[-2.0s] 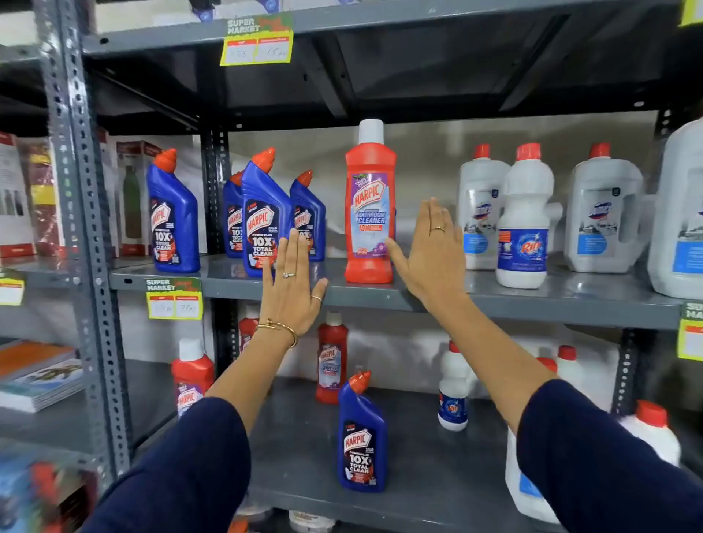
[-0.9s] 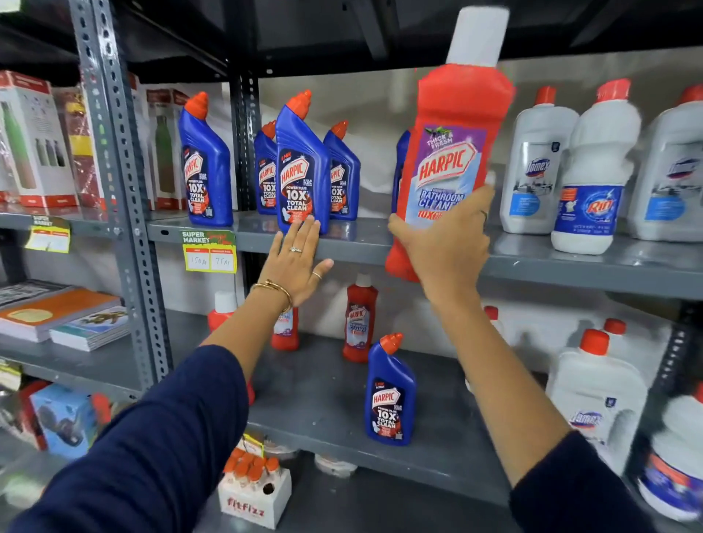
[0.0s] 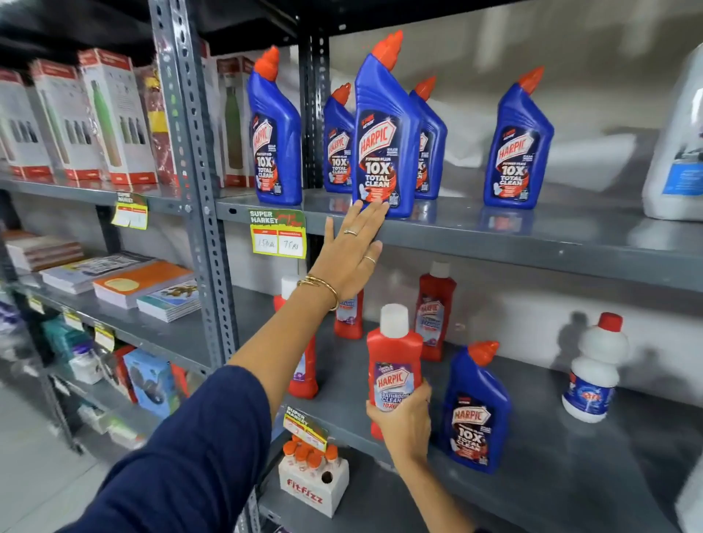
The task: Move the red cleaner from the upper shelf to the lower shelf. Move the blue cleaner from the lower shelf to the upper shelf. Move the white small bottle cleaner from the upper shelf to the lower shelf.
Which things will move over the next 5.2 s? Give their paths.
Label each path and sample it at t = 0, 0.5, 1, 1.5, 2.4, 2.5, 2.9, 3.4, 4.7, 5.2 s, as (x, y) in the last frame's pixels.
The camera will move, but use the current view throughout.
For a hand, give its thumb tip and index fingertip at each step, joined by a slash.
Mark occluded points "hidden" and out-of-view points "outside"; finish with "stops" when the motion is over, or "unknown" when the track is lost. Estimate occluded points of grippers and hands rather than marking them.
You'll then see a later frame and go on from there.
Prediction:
red Harpic bathroom cleaner bottle: (393, 376) (398, 360) (418, 367) stops
blue Harpic toilet cleaner bottle: (476, 411) (476, 411) (476, 411) (474, 405) (548, 339) (609, 292) (603, 99) (530, 137) (544, 137) (544, 137)
left hand: (376, 238)/(382, 199) (376, 240)/(383, 199) (396, 235)/(381, 199) (459, 239)/(445, 199) (460, 245)/(444, 204) (459, 245)/(445, 205) (459, 244)/(445, 205) (460, 244)/(446, 205) (617, 252)/(590, 200) (617, 258)/(586, 205)
right hand: (363, 406)/(414, 384) (362, 396)/(418, 377) (411, 407)/(439, 384) (430, 396)/(491, 379) (493, 334)/(589, 309) (527, 286)/(667, 251) (549, 96)/(681, 16) (495, 126)/(573, 80) outside outside

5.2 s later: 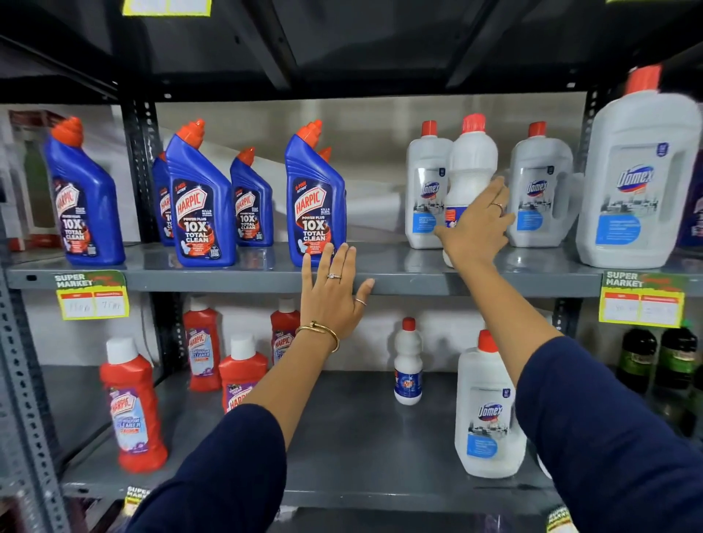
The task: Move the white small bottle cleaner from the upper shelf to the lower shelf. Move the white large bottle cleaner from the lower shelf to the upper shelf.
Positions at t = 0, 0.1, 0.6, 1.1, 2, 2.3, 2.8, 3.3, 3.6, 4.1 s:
small white Rin bottle with red cap: (470, 189) (469, 189) (485, 261) (436, 394) (423, 405) (425, 406) (426, 412) stops
large white Domex bottle with red cap: (489, 409) (489, 409) (489, 409) (489, 409) (489, 409) (489, 409) (489, 409) (514, 405) (510, 398) (545, 408)
left hand: (369, 280)/(350, 246) (369, 279)/(349, 246) (367, 280)/(349, 251) (367, 281)/(351, 247) (367, 282)/(349, 246) (367, 282)/(349, 249) (392, 276)/(375, 244) (409, 283)/(390, 247) stops
right hand: (437, 229)/(498, 184) (435, 227)/(494, 188) (433, 294)/(491, 264) (404, 411)/(445, 388) (402, 433)/(435, 407) (397, 427)/(436, 403) (471, 423)/(497, 414) (454, 414)/(512, 397) (454, 414)/(509, 396) (468, 426)/(527, 402)

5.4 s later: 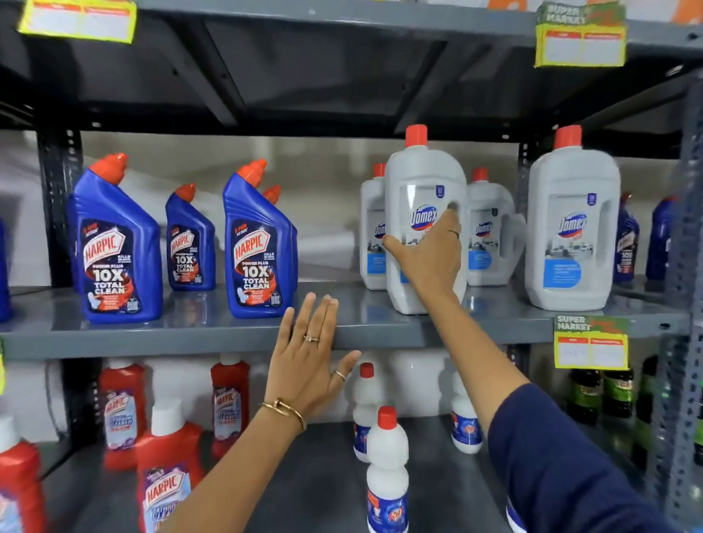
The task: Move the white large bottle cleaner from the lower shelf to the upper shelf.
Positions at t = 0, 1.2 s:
left hand: (358, 339)/(326, 310) (354, 358)/(325, 305)
right hand: (384, 235)/(454, 202) (380, 273)/(444, 235)

